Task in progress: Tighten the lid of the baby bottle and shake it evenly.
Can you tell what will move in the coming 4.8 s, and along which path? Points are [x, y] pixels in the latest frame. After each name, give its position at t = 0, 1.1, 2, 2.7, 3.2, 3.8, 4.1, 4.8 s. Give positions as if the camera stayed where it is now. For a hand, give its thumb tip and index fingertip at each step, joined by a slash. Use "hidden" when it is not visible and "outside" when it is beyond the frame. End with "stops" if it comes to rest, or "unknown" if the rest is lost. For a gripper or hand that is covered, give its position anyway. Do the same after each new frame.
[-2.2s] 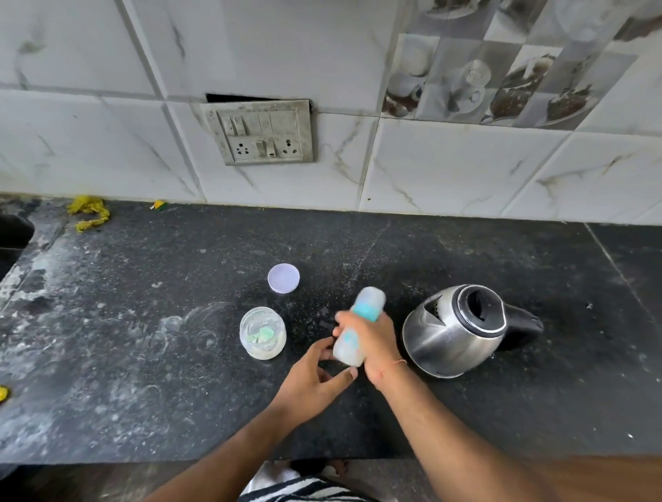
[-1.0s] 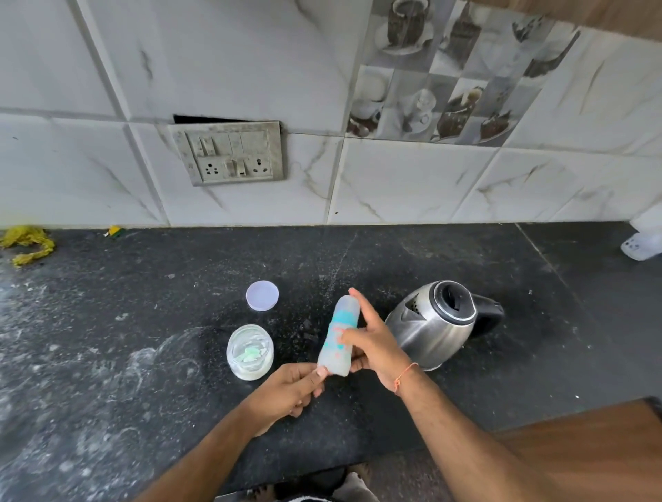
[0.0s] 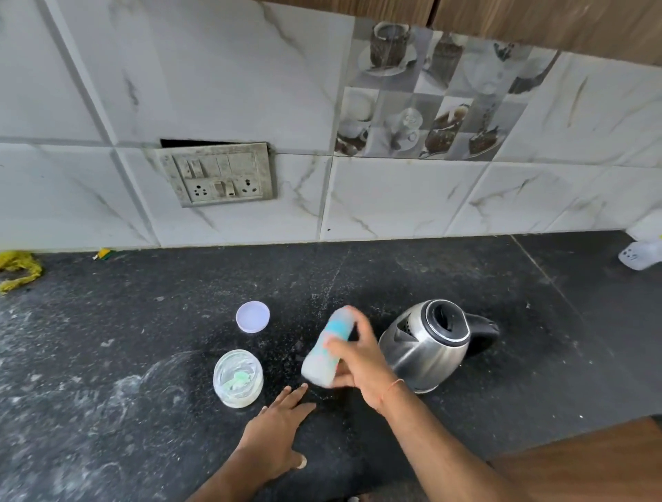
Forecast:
baby bottle with teal collar: [329, 347] [347, 343] [322, 362] [323, 367] [322, 371] [334, 351] [350, 341] [322, 358]
left hand: [305, 454]/[315, 391] [297, 462]/[316, 395] [296, 459]/[314, 393] [295, 461]/[313, 394] [297, 460]/[313, 393] [296, 460]/[312, 394] [297, 462]/[313, 397] [292, 365]/[333, 385]
right hand: [323, 345]/[339, 310] [336, 343]/[360, 313] [319, 354]/[337, 316] [322, 354]/[340, 318] [319, 361]/[335, 318] [327, 349]/[349, 315] [338, 343]/[358, 318] [324, 358]/[327, 343]

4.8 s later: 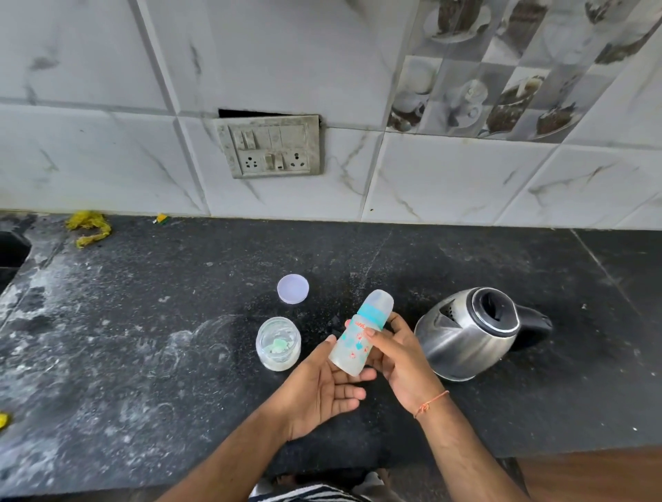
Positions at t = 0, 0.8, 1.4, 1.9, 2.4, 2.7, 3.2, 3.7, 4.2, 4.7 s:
baby bottle with teal collar: [361, 333] [358, 330] [356, 324] [358, 321] [364, 330] [380, 317] [383, 316] [381, 318] [375, 322] [370, 328]
left hand: [332, 336]/[370, 360] [343, 350]/[350, 352] [356, 363]/[336, 338] [362, 364]/[333, 334] [353, 412]/[331, 340] [333, 431]/[340, 363] [324, 435]/[337, 371] stops
right hand: [363, 333]/[366, 320] [363, 330]/[358, 318] [355, 328]/[360, 312] [355, 324]/[370, 291] [355, 337]/[384, 293] [362, 325]/[396, 291] [365, 319]/[397, 293] [367, 323]/[395, 298] [362, 325]/[391, 297] [359, 331]/[388, 304]

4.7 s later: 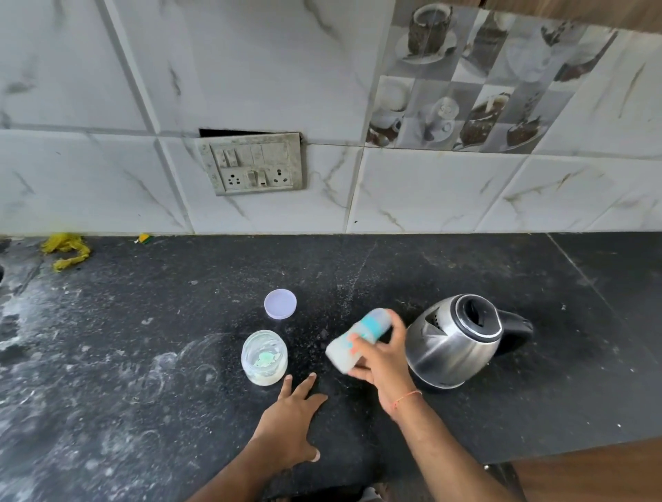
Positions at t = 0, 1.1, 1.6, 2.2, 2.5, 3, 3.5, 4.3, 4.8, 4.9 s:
baby bottle with teal collar: [358, 341] [360, 346] [365, 343] [340, 376] [354, 360] [370, 354] [369, 349] [351, 378] [354, 372] [375, 350]
right hand: [347, 344]/[374, 315] [351, 347]/[377, 318] [353, 344]/[378, 319] [345, 354]/[367, 328] [352, 353]/[375, 328] [362, 347]/[385, 328] [361, 344]/[383, 324] [357, 350]/[378, 328] [357, 348]/[377, 325] [366, 343]/[384, 323]

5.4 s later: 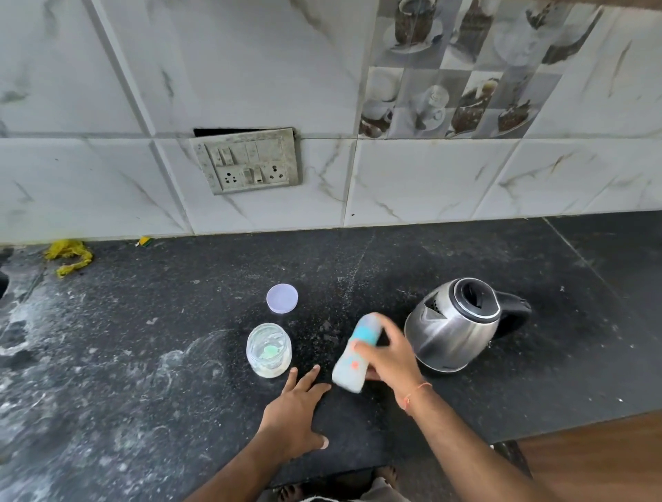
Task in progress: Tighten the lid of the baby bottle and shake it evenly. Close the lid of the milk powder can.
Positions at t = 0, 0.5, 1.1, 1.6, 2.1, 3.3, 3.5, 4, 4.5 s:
baby bottle with teal collar: [357, 353] [350, 363] [357, 328] [363, 319] [365, 325] [351, 348] [350, 350] stops
left hand: [328, 437]/[331, 376] [327, 440]/[330, 380] [351, 356]/[355, 348] [368, 362]/[350, 337] [370, 364]/[357, 337] [358, 371]/[343, 337] [358, 372]/[340, 338] [341, 381]/[335, 364] [285, 372]/[249, 369]
right hand: [365, 326]/[382, 312] [351, 336]/[369, 310] [357, 325]/[367, 295] [362, 346]/[365, 318] [369, 348]/[368, 315] [359, 366]/[358, 340] [359, 368]/[357, 342] [366, 331]/[355, 314] [298, 297]/[290, 278]

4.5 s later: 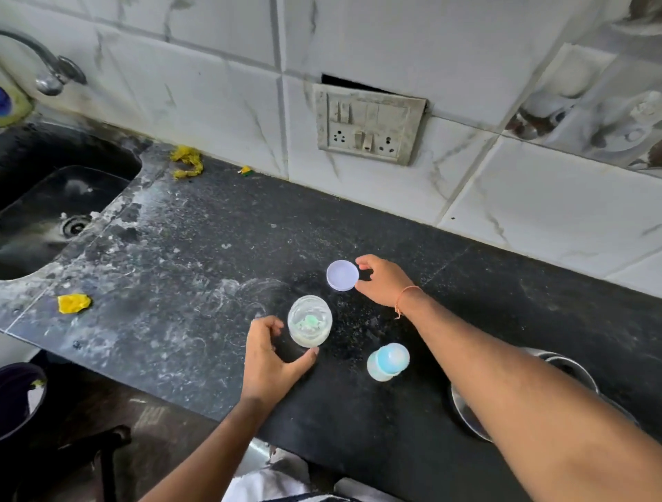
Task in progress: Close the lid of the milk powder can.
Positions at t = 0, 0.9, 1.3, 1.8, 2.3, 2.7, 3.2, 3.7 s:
round lavender lid: [342, 275] [343, 312] [320, 320] [311, 321] [311, 322] [311, 322] [312, 321] [311, 315]
left hand: [315, 351]/[284, 331] [320, 350]/[309, 300] [321, 355]/[310, 304] [322, 356]/[311, 304] [320, 356]/[310, 309] [320, 359]/[310, 306] [319, 358]/[311, 306] [316, 363]/[302, 305]
right hand: [357, 284]/[357, 261] [341, 326]/[327, 283] [311, 345]/[304, 301] [300, 342]/[305, 310] [295, 341]/[297, 305] [301, 339]/[302, 303] [304, 337]/[304, 292] [436, 419]/[444, 423]

